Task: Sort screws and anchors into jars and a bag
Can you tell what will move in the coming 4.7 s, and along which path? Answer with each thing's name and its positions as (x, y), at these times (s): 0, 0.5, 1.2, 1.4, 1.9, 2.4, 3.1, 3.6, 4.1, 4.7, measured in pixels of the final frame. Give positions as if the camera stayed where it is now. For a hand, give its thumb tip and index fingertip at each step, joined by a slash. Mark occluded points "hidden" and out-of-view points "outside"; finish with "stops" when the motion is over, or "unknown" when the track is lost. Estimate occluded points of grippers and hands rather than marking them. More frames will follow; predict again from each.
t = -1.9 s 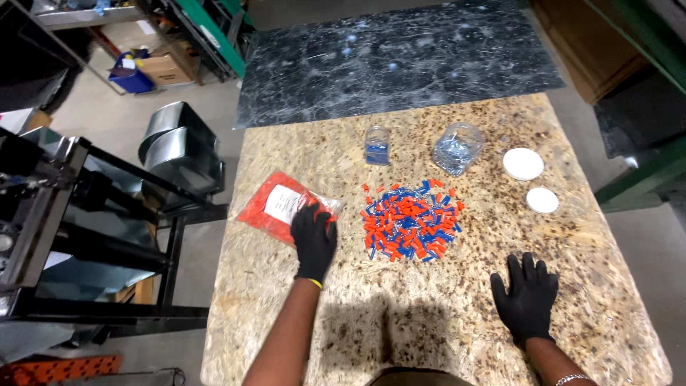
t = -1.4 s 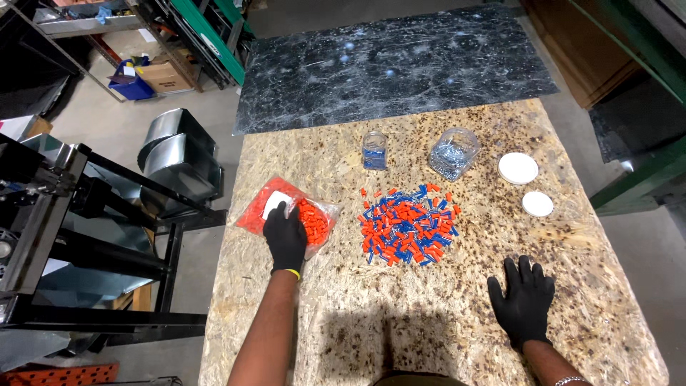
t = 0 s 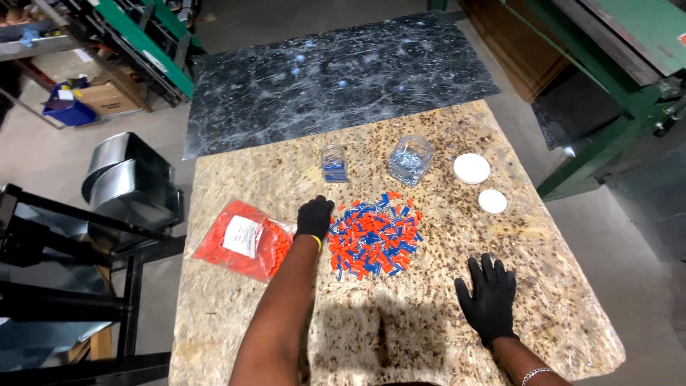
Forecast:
left hand: (330, 209)/(331, 209) (328, 212)/(328, 214) (269, 240)/(267, 230) (301, 233)/(306, 232) (354, 217)/(352, 223) (358, 216)/(360, 218) (326, 151)/(328, 147) (359, 173)/(362, 169) (355, 202)/(360, 201) (356, 197)/(357, 197)

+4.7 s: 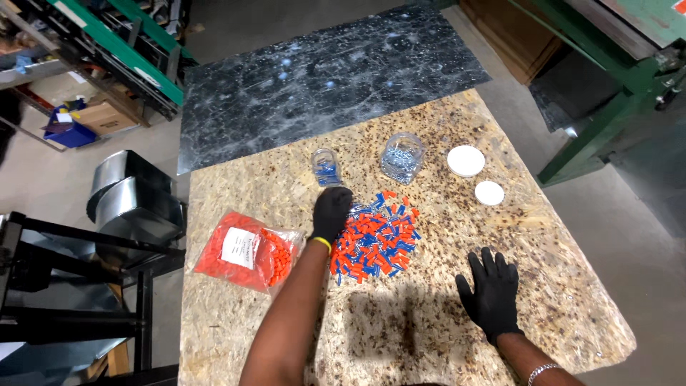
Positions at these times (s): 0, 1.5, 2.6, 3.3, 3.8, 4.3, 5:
blue plastic anchor: hidden hidden hidden (337, 208) (312, 162) hidden hidden
left hand: (350, 199)/(351, 199) (331, 206)/(334, 208) (344, 215)/(346, 210) (337, 211)/(339, 207) (313, 162)/(309, 162) (309, 166)/(314, 166) (377, 205)/(373, 198)

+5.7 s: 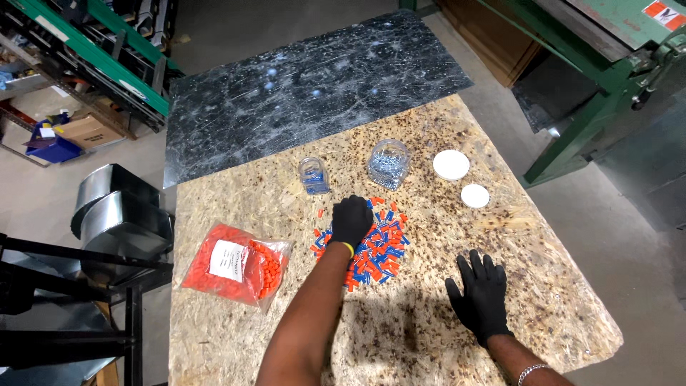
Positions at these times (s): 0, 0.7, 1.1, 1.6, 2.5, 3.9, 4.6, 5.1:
left hand: (364, 210)/(361, 212) (309, 188)/(314, 196) (302, 158)/(301, 165) (323, 212)/(324, 206) (343, 235)/(343, 242) (303, 161)/(305, 161) (320, 219)/(324, 219) (322, 229)/(325, 228)

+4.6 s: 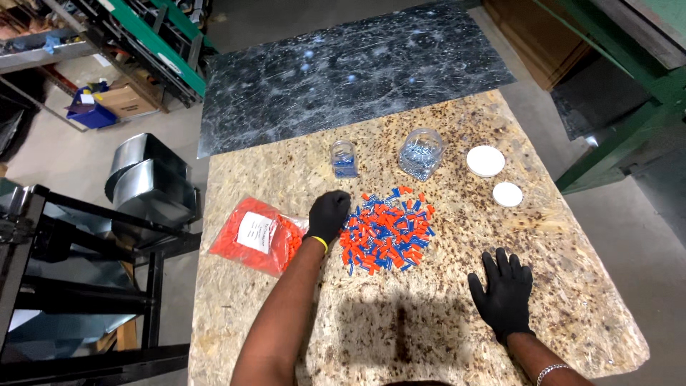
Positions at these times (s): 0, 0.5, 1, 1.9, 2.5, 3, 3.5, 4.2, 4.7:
silver screw: hidden hidden hidden hidden (362, 198) (404, 154) hidden hidden hidden
left hand: (348, 200)/(351, 202) (347, 211)/(350, 211) (354, 209)/(354, 210) (344, 208)/(350, 208) (360, 199)/(364, 193) (405, 157)/(406, 153) (371, 165)/(374, 162) (337, 225)/(340, 219) (351, 242)/(343, 231)

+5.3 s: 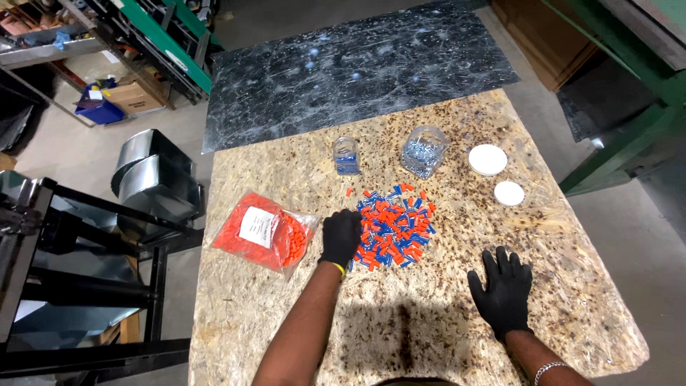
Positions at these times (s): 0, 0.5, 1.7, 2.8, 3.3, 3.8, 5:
left hand: (358, 223)/(361, 219) (345, 183)/(351, 188) (360, 198)/(357, 207) (366, 191)/(368, 193) (362, 193)/(364, 201) (412, 137)/(411, 148) (366, 196)/(371, 191)

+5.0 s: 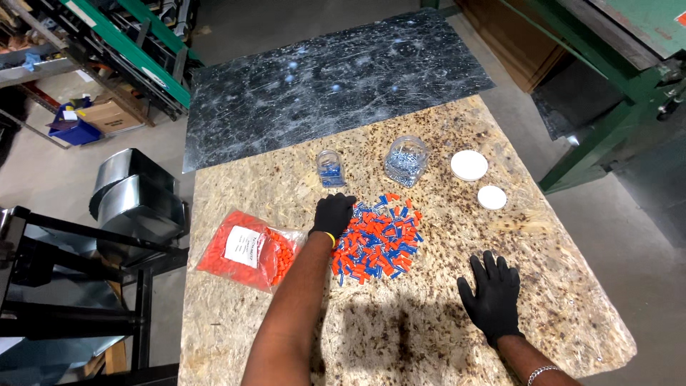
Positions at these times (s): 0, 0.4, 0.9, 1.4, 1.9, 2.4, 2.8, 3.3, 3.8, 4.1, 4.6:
orange plastic anchor: hidden hidden hidden hidden hidden hidden hidden hidden (335, 246) (271, 238) hidden
left hand: (351, 207)/(355, 201) (351, 201)/(348, 206) (343, 203)/(346, 208) (375, 176)/(377, 172) (368, 171)/(371, 167) (343, 235)/(347, 247) (364, 228)/(362, 226) (364, 230)/(361, 231) (336, 245)/(334, 244) (284, 254)/(277, 251) (298, 247)/(296, 230)

